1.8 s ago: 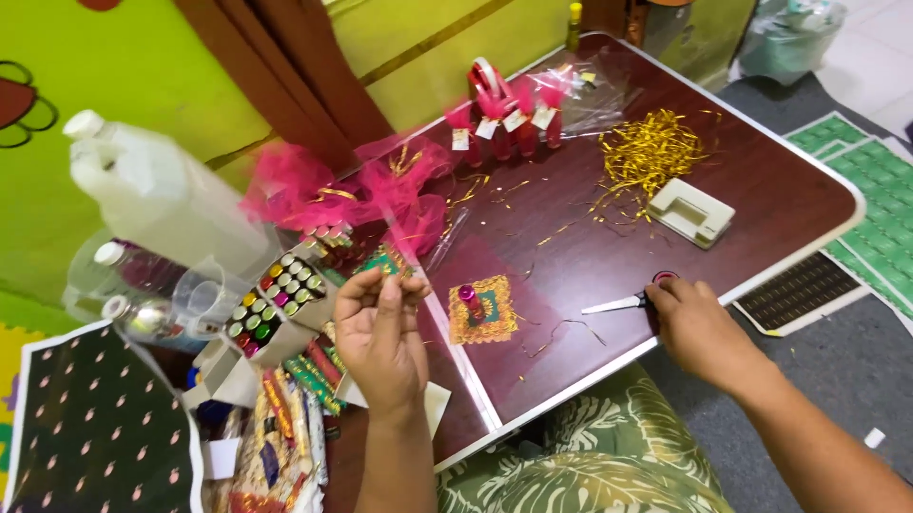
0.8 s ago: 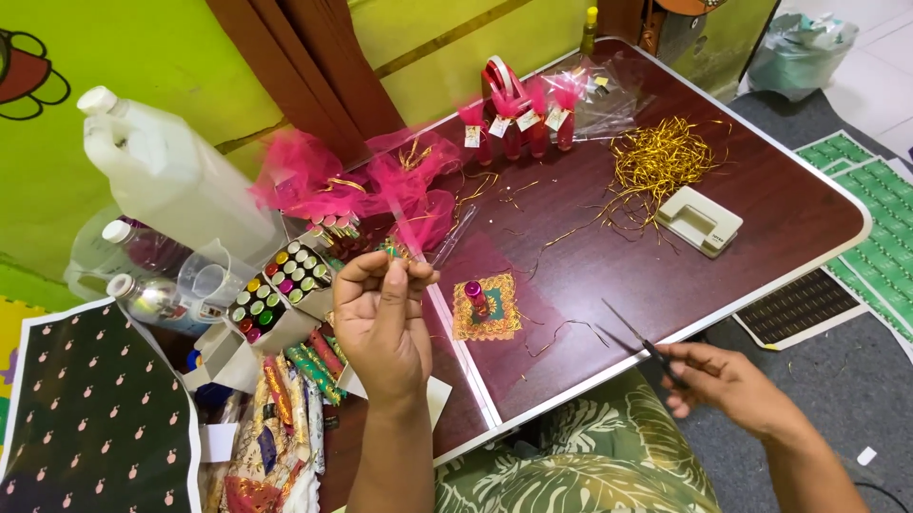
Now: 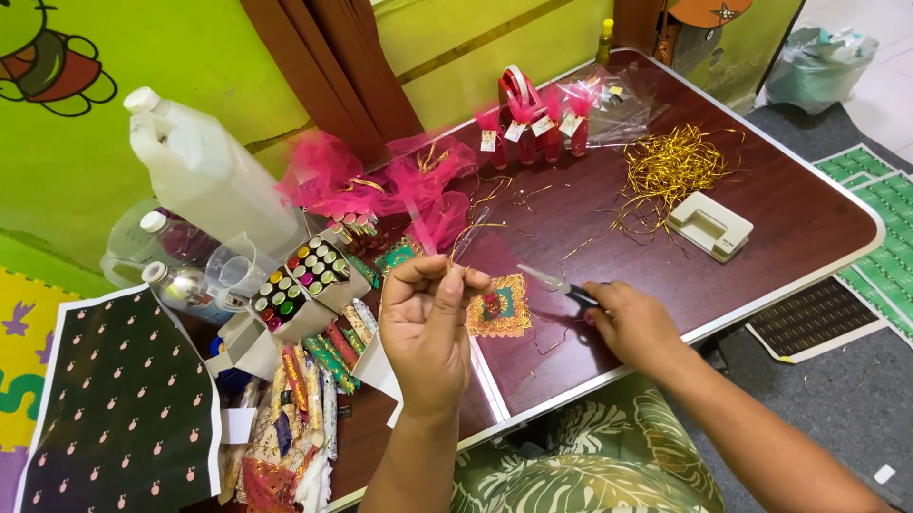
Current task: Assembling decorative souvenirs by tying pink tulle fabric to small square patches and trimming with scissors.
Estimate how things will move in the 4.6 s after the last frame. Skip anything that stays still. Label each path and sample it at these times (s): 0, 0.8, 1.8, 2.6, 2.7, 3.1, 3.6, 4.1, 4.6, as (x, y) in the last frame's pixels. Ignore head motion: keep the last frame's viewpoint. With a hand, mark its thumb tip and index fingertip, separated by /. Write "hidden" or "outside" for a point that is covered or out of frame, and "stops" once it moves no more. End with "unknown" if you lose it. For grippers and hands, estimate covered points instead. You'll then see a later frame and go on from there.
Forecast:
scissors with black and pink handles: (568, 289) (671, 184) (638, 201) stops
thin gold twist tie: (462, 245) (285, 351) hidden hidden hidden hidden hidden hidden hidden
left hand: (452, 276)/(442, 262) (334, 354)/(319, 337) (326, 389)/(332, 334) (491, 410)/(496, 390) (487, 411)/(493, 391) (470, 425)/(492, 390) (485, 392)/(495, 384) (466, 293)/(472, 286) (494, 283)/(475, 262)
right hand: (590, 314)/(583, 289) (682, 199)/(686, 196) (592, 275)/(592, 266) (589, 285)/(605, 272) (611, 266)/(616, 243) (507, 251)/(510, 238) (497, 246)/(500, 246) (489, 259)/(483, 240) (487, 259)/(478, 240)

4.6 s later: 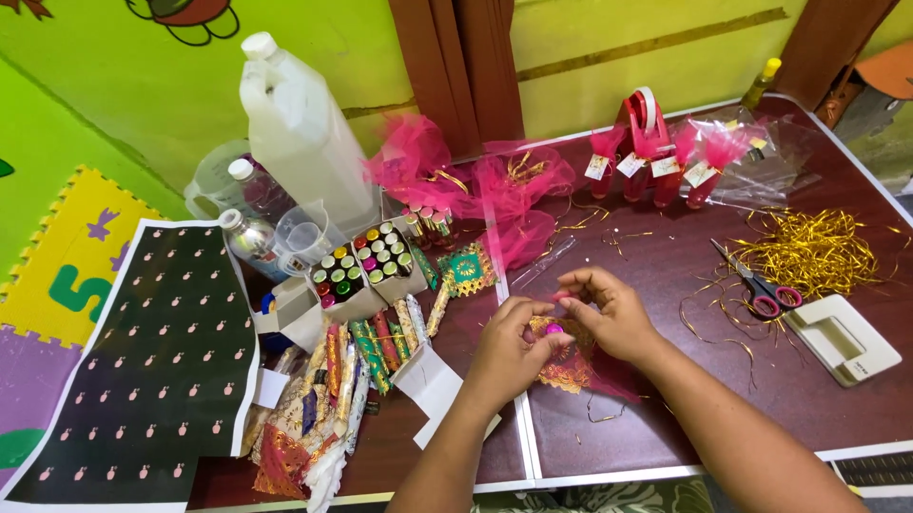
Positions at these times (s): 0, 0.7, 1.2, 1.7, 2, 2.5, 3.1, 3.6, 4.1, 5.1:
left hand: (568, 340)/(553, 310) (571, 353)/(567, 331) (565, 333)/(566, 329) (535, 299)/(533, 292) (534, 293)/(530, 284) (520, 293)/(525, 285) (529, 335)/(544, 310) (542, 320)/(545, 315) (515, 343)/(525, 296) (512, 335)/(532, 329)
right hand: (562, 303)/(558, 280) (567, 300)/(561, 281) (562, 311)/(556, 290) (557, 316)/(550, 295) (548, 336)/(545, 305) (548, 333)/(539, 310) (550, 328)/(538, 312) (550, 322)/(543, 302) stops

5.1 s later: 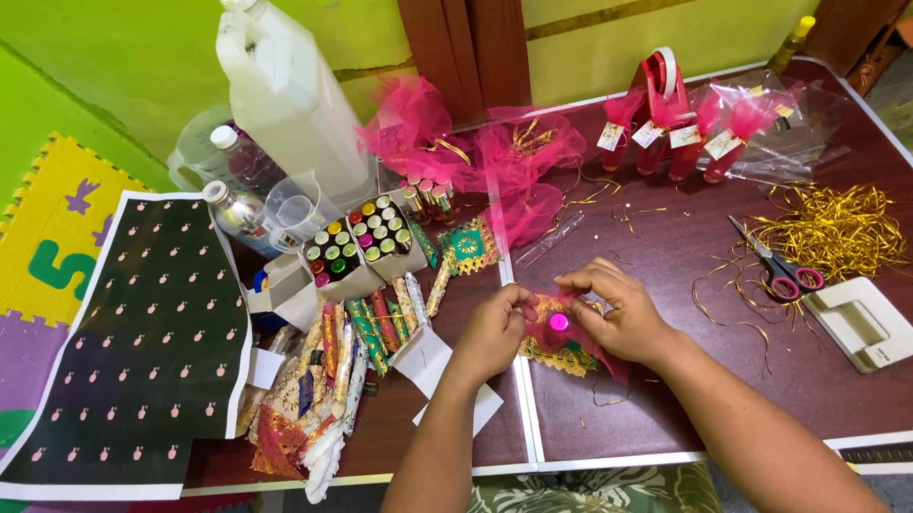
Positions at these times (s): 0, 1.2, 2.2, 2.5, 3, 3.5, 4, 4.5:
left hand: (517, 316)/(538, 310) (545, 346)/(548, 336) (553, 342)/(553, 312) (556, 344)/(552, 316) (554, 345)/(550, 319) (543, 329)/(542, 312) (563, 340)/(557, 298) (550, 326)/(548, 317)
right hand: (564, 300)/(556, 287) (562, 301)/(554, 291) (557, 302)/(551, 297) (563, 302)/(557, 299) (558, 309)/(552, 302) (555, 312)/(552, 302) (556, 314)/(552, 302) (548, 343)/(551, 280)

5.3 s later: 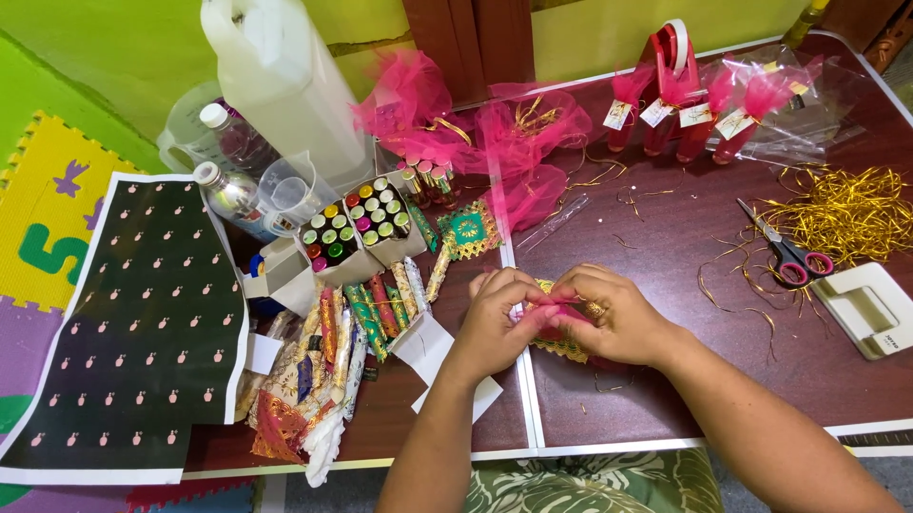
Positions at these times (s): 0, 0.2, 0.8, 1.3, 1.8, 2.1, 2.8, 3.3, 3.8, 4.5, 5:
square of pink tulle: (552, 315) (551, 312) (544, 316) (541, 316) (561, 321) (566, 325) (562, 323) (565, 328) (522, 294) (538, 300) (552, 310)
left hand: (554, 312)/(548, 305) (553, 312)/(547, 304) (533, 352)/(530, 289) (496, 312)/(502, 303) (555, 311)/(553, 301) (561, 318)/(557, 305) (579, 355)/(570, 282) (584, 344)/(579, 274) (536, 280)/(537, 270) (564, 311)/(557, 288) (582, 326)/(567, 311)
right hand: (551, 318)/(552, 307) (552, 317)/(551, 311) (549, 317)/(555, 316) (552, 315)/(554, 316) (555, 312)/(552, 303) (556, 311)/(553, 310) (555, 317)/(548, 311) (556, 319)/(545, 309) (553, 351)/(552, 280) (567, 286)/(560, 290) (565, 294)/(559, 292)

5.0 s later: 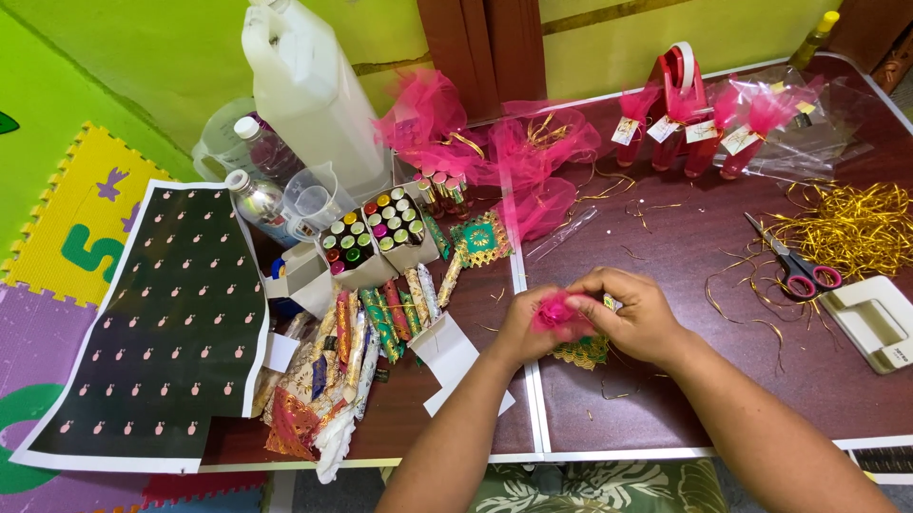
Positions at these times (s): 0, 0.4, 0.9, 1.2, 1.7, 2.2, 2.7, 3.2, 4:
small bottle with magenta cap: (562, 319) (543, 309) (544, 305) (542, 302) (544, 307) hidden hidden hidden (542, 315)
square of pink tulle: (558, 313) (532, 297) (528, 292) (527, 289) (530, 294) (533, 286) (551, 301) stops
left hand: (588, 330)/(573, 316) (561, 286)/(559, 304) (537, 272)/(546, 289) (534, 272)/(539, 286) (531, 275)/(533, 289) (550, 280)/(531, 283) (560, 292)/(543, 291) (555, 288)/(545, 290) (518, 312)/(522, 256)
right hand: (570, 297)/(565, 294) (566, 308)/(580, 244) (548, 322)/(535, 270) (559, 324)/(542, 306) (561, 329)/(551, 317) (545, 324)/(524, 282) (547, 318)/(534, 312) (543, 325)/(534, 320) (538, 308)/(526, 301)

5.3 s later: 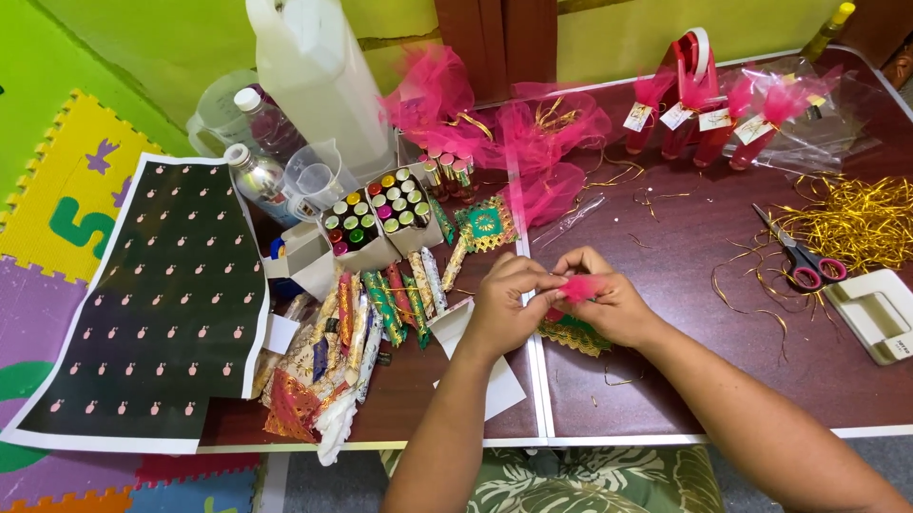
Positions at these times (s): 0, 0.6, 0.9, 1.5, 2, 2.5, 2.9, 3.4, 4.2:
square of pink tulle: (576, 289) (569, 293) (576, 294) (591, 312) (608, 306) (593, 315) (580, 297) (528, 277) (532, 279)
left hand: (562, 292)/(566, 283) (574, 335)/(556, 250) (587, 323)/(571, 256) (605, 321)/(591, 265) (612, 330)/(607, 300) (601, 322)/(601, 315) (591, 299)/(588, 316) (516, 252)/(528, 239) (525, 246)/(550, 278)
right hand: (550, 303)/(549, 291) (554, 302)/(550, 293) (560, 302)/(557, 295) (572, 313)/(576, 308) (593, 309)/(589, 304) (582, 310)/(574, 310) (608, 269)/(598, 262) (556, 318)/(551, 261) (545, 310)/(540, 286)

